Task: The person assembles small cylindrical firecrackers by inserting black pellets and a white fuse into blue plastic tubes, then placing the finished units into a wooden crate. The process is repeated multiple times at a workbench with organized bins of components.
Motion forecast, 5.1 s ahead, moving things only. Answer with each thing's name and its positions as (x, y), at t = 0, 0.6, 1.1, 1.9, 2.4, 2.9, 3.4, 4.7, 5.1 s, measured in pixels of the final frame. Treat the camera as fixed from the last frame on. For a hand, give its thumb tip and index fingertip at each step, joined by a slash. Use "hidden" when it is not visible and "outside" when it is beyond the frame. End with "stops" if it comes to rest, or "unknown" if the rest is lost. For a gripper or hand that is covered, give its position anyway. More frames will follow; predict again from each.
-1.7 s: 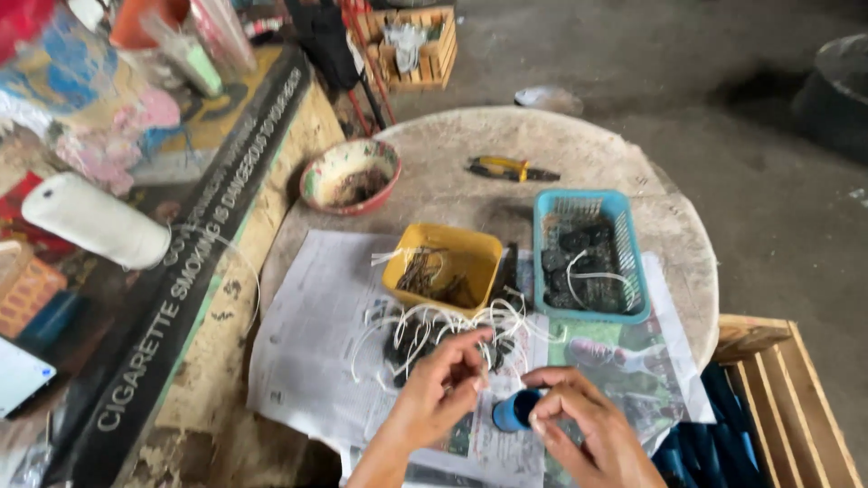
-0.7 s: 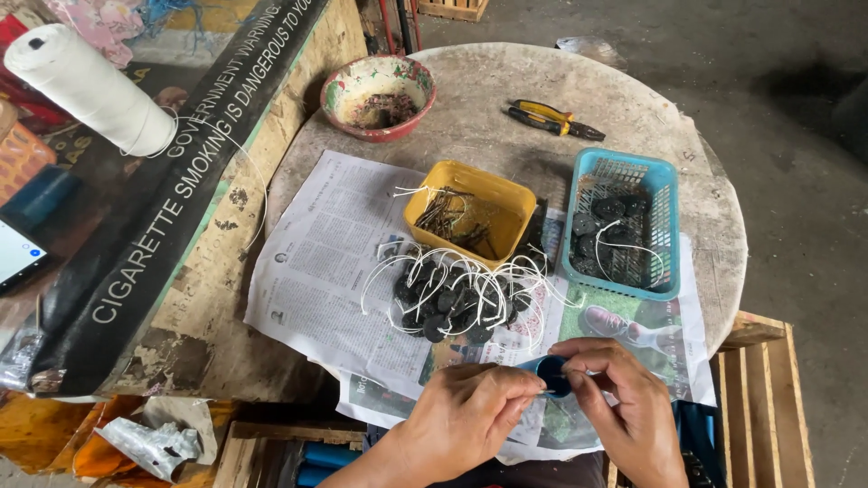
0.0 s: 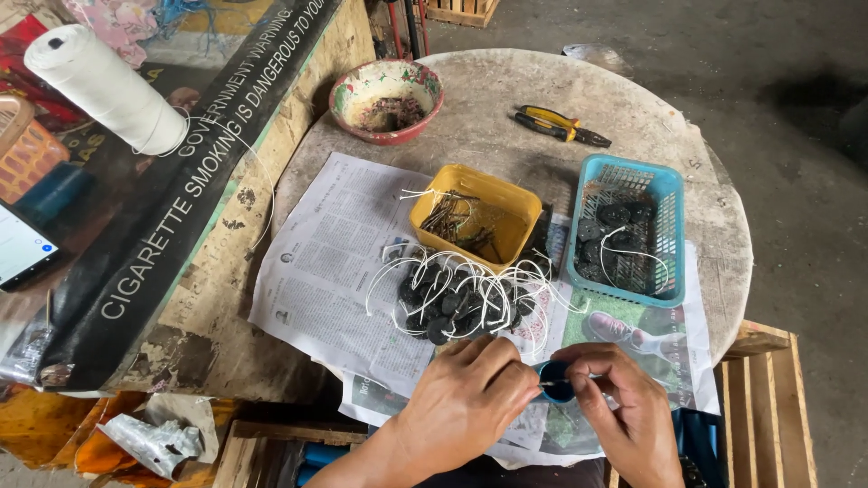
blue plastic tube: (552, 381) (557, 380) (558, 378) (547, 379) (539, 380) (539, 379) (530, 381) (538, 403) (538, 409)
thin metal nail: (549, 384) (557, 380) (557, 379) (539, 377) (530, 375) (526, 370) (528, 379) hidden (550, 415)
left hand: (535, 375)/(521, 385) (539, 370)/(520, 384) (550, 374)/(527, 378) (519, 359)/(514, 371) (509, 353)/(507, 396) (505, 359)/(509, 398) (511, 386)/(514, 427) (528, 394)/(509, 424) (518, 406)/(516, 438)
right hand: (581, 376)/(568, 381) (585, 375)/(571, 376) (585, 371)/(572, 375) (560, 367)/(550, 373) (533, 397)/(542, 373) (532, 399)/(535, 356) (524, 409)/(537, 363) (547, 406)/(535, 398) (551, 431)/(539, 388)

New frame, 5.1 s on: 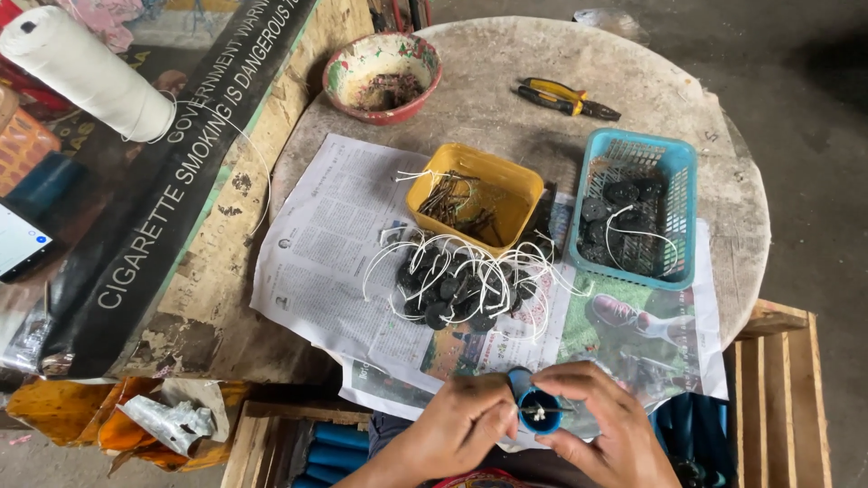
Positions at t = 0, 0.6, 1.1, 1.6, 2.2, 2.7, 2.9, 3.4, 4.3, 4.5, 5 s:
blue plastic tube: (533, 403) (532, 405) (553, 384) (567, 355) (535, 375) (526, 368) (523, 365) (517, 358) (521, 359) (523, 358) (511, 379)
thin metal nail: (545, 409) (543, 415) (582, 390) hidden hidden hidden hidden hidden hidden hidden hidden
black disc with white string: hidden hidden hidden (490, 356) (548, 374) (538, 365) (537, 362) (526, 353) (528, 353) (530, 351) (514, 371)
left hand: (510, 400)/(510, 432) (507, 411)/(509, 433) (494, 397)/(501, 383) (502, 386)/(492, 326) (545, 397)/(548, 340) (526, 385)/(521, 337) (526, 383)/(520, 332) (515, 376)/(514, 319) (504, 371)/(510, 327) (503, 365)/(512, 327) (493, 333)/(498, 333)
right hand: (545, 426)/(535, 380) (542, 430)/(534, 388) (577, 409)/(584, 366) (634, 358)/(626, 343) (549, 400)/(564, 336) (533, 389)/(547, 341) (538, 390)/(544, 337) (522, 379)/(539, 333) (514, 381)/(527, 325) (517, 381)/(527, 325) (498, 404)/(499, 350)

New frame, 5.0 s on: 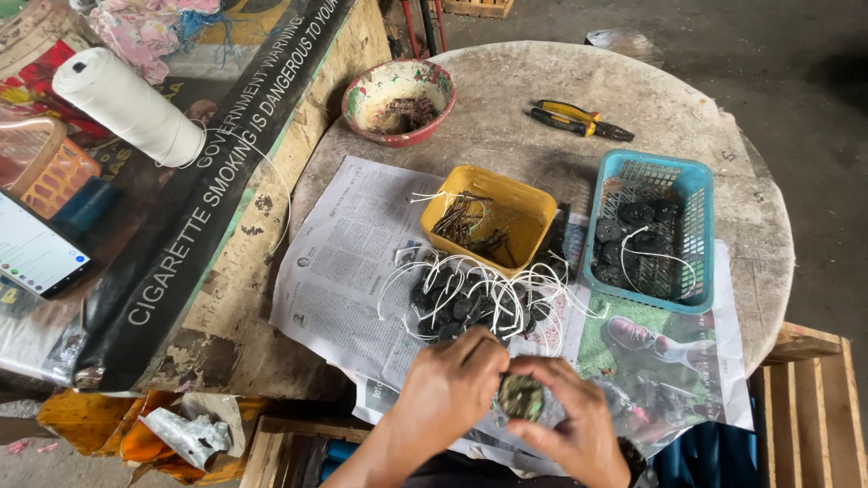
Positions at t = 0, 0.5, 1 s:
blue plastic tube: (518, 404) (527, 380) (515, 372)
black disc with white string: (521, 396) (537, 369) (539, 357)
left hand: (500, 357)/(505, 357) (456, 374)/(469, 375) (450, 394)/(472, 402)
right hand: (504, 429)/(506, 374) (523, 396)/(530, 336) (523, 383)/(535, 326)

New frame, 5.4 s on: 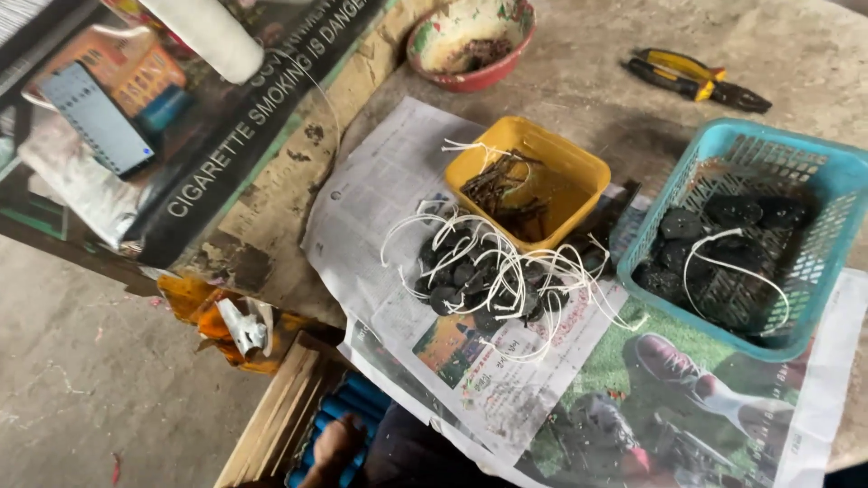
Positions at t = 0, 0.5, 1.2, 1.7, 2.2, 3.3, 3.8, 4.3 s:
blue plastic tube: hidden hidden (563, 453) (527, 422) (526, 422) (504, 355) (484, 354) (485, 362)
black disc with white string: hidden hidden hidden (475, 368) (468, 355) (235, 374) (301, 480) (234, 479)
left hand: (363, 420)/(354, 425) (366, 308)/(365, 305) (464, 324)/(475, 308) (481, 387)/(480, 354) (453, 340)/(473, 335) (200, 382)/(294, 365) outside outside

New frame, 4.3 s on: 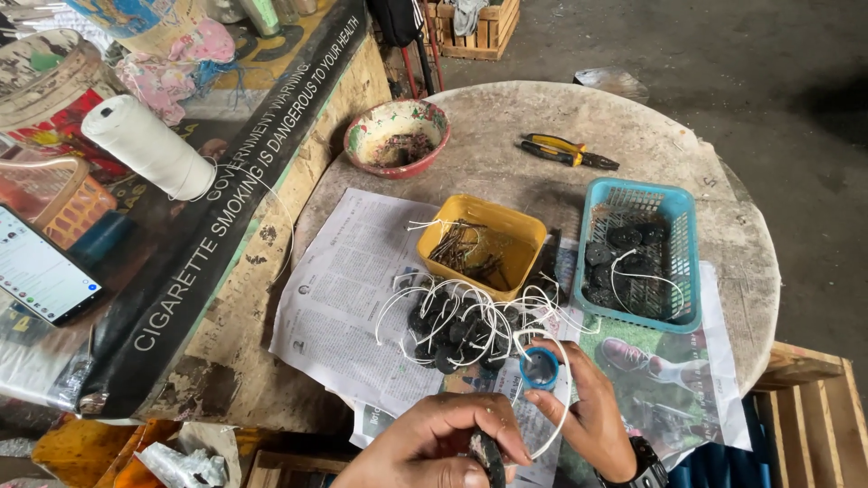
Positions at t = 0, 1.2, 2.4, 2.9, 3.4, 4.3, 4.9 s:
blue plastic tube: (538, 369) (577, 372) (534, 411) (529, 402) (529, 406) (611, 378) (530, 388)
black disc with white string: (487, 458) (404, 387) (523, 389) (532, 392) (570, 394) (654, 349) hidden
left hand: (489, 471)/(523, 459) (420, 380)/(435, 362) (540, 402)/(542, 360) (544, 418)/(540, 358) (553, 436)/(540, 360) (576, 420)/(567, 397) (531, 359)/(533, 359)
right hand: (531, 388)/(533, 345) (541, 397)/(544, 354) (523, 430)/(540, 379) (534, 423)/(544, 370) (560, 417)/(566, 388) (669, 372)/(648, 345) (612, 400)/(601, 367)

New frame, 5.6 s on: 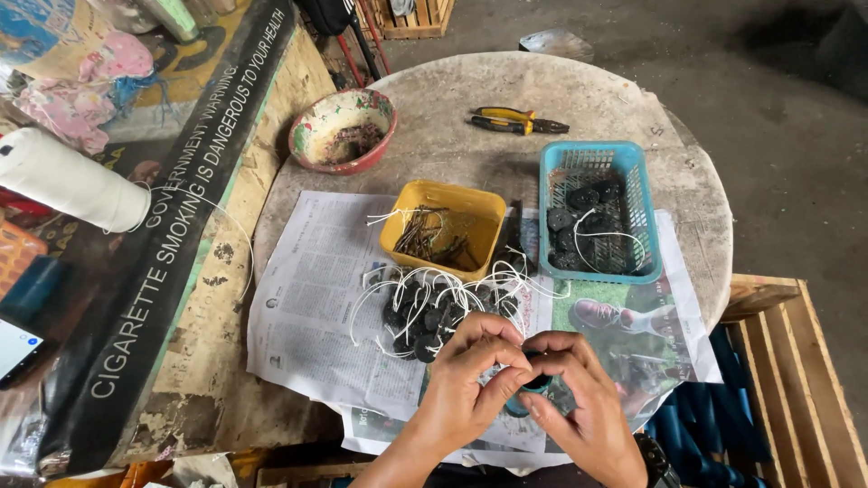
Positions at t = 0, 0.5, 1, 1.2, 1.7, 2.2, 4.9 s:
blue plastic tube: (529, 385) (524, 372) (526, 370) (525, 371) (516, 370) (513, 369) (566, 388)
left hand: (525, 365)/(525, 366) (494, 386)/(491, 384) (505, 375)/(501, 375) (498, 370)/(500, 376) (491, 378)/(492, 373) (493, 373)/(490, 373) (550, 426)/(558, 433)
right hand: (526, 391)/(528, 371) (525, 385)/(523, 377) (525, 384)/(524, 374) (523, 384)/(522, 374) (515, 386)/(515, 375) (514, 384)/(523, 371) (569, 413)/(561, 404)

